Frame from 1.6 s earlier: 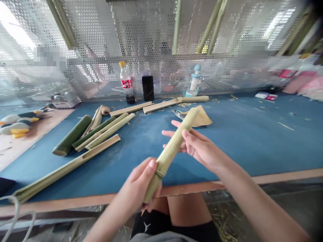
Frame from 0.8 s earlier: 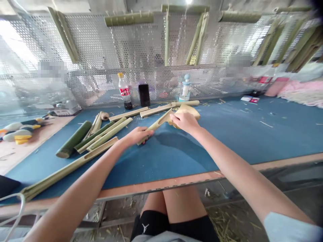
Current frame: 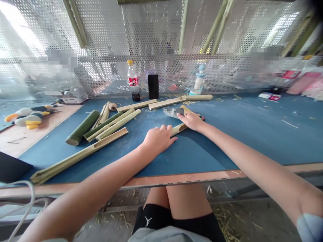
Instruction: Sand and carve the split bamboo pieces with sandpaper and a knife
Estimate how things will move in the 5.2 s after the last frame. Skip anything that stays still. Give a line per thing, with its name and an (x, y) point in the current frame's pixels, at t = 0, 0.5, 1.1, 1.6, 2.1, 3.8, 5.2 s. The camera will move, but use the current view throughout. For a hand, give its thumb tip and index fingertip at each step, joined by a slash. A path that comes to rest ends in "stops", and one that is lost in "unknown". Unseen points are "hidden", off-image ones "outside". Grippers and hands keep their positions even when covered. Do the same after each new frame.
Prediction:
sheet of sandpaper: (181, 112) (189, 112) (176, 111) (171, 120) (181, 110) (186, 102) (245, 104)
short notched bamboo piece with a node: (175, 130) (169, 131) (167, 130) (163, 136) (170, 129) (167, 129) (149, 117)
left hand: (176, 137)/(168, 132) (171, 138)/(160, 140) (168, 137)/(158, 141) (165, 138)/(156, 142) (169, 137)/(154, 142) (159, 136)/(153, 135) (119, 131)/(115, 124)
right hand: (177, 114)/(178, 119) (175, 117)/(176, 124) (169, 120)/(165, 124) (168, 124)/(161, 122) (176, 112)/(175, 120) (187, 102)/(185, 111) (263, 91)/(256, 92)

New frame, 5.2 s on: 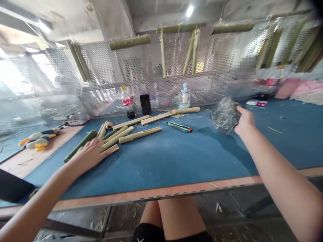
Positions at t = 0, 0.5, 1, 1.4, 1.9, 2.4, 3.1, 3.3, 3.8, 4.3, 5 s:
sheet of sandpaper: (225, 115) (209, 116) (167, 127) (159, 134) (168, 128) (158, 135) (153, 141) (166, 126) (154, 139) (167, 126) (163, 132)
long notched bamboo piece: (83, 168) (108, 158) (153, 146) (151, 152) (157, 152) (155, 153) (157, 160) (158, 159) (157, 162) (158, 159) (156, 163)
left hand: (110, 149)/(108, 143) (118, 158)/(114, 159) (155, 147)/(148, 147) (151, 149)/(148, 152) (154, 150)/(150, 154) (153, 151)/(150, 152) (151, 161)/(151, 163) stops
right hand: (236, 104)/(232, 104) (214, 108)/(211, 110) (161, 129)/(173, 134) (154, 140)/(156, 143) (155, 135)/(157, 139) (152, 140)/(156, 144) (151, 141)/(155, 147) (154, 134)/(154, 138) (152, 145)/(147, 142) (158, 136)/(156, 137) (155, 138)/(152, 139)

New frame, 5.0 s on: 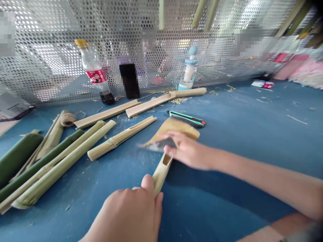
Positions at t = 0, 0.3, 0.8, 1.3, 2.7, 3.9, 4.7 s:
sheet of sandpaper: (171, 134) (177, 126) (177, 123) (183, 128) (187, 117) (185, 117) (165, 142)
long notched bamboo piece: (158, 180) (159, 177) (149, 170) (150, 170) (149, 160) hidden (149, 168)
left hand: (152, 192)/(149, 192) (153, 193)/(149, 193) (144, 189)/(141, 191) (145, 189)/(140, 187) (145, 172)/(138, 169) unknown
right hand: (160, 151)/(151, 148) (168, 137)/(162, 137) (174, 141)/(160, 139) (176, 145)/(161, 148) (175, 139)/(163, 144) (178, 132)/(169, 135) (159, 157)/(144, 149)

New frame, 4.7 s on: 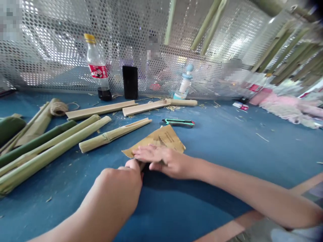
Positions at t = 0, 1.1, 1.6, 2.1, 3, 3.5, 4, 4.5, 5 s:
sheet of sandpaper: (159, 142) (144, 146) (153, 129) (147, 143) (180, 131) (180, 131) (184, 125) (209, 113) (217, 112)
long notched bamboo piece: (141, 165) hidden (141, 160) (142, 163) hidden hidden (142, 162) (137, 121) (145, 135)
right hand: (152, 154)/(138, 146) (140, 152)/(130, 150) (148, 142)/(142, 135) (145, 155)/(132, 150) (168, 151)/(152, 145) (167, 148)/(155, 146) (171, 138)/(161, 138) (222, 98)/(218, 96) (234, 100)/(231, 99)

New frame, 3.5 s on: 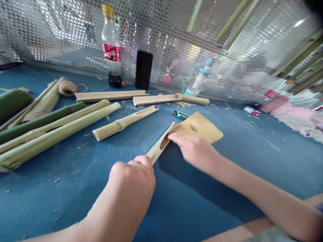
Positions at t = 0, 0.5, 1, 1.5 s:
sheet of sandpaper: (197, 128) (200, 122) (228, 114) (234, 114)
long notched bamboo piece: hidden (152, 155) (156, 110) (160, 127)
right hand: (180, 144)/(166, 140) (184, 135)/(173, 133) (248, 98)/(242, 96) (257, 103)/(253, 102)

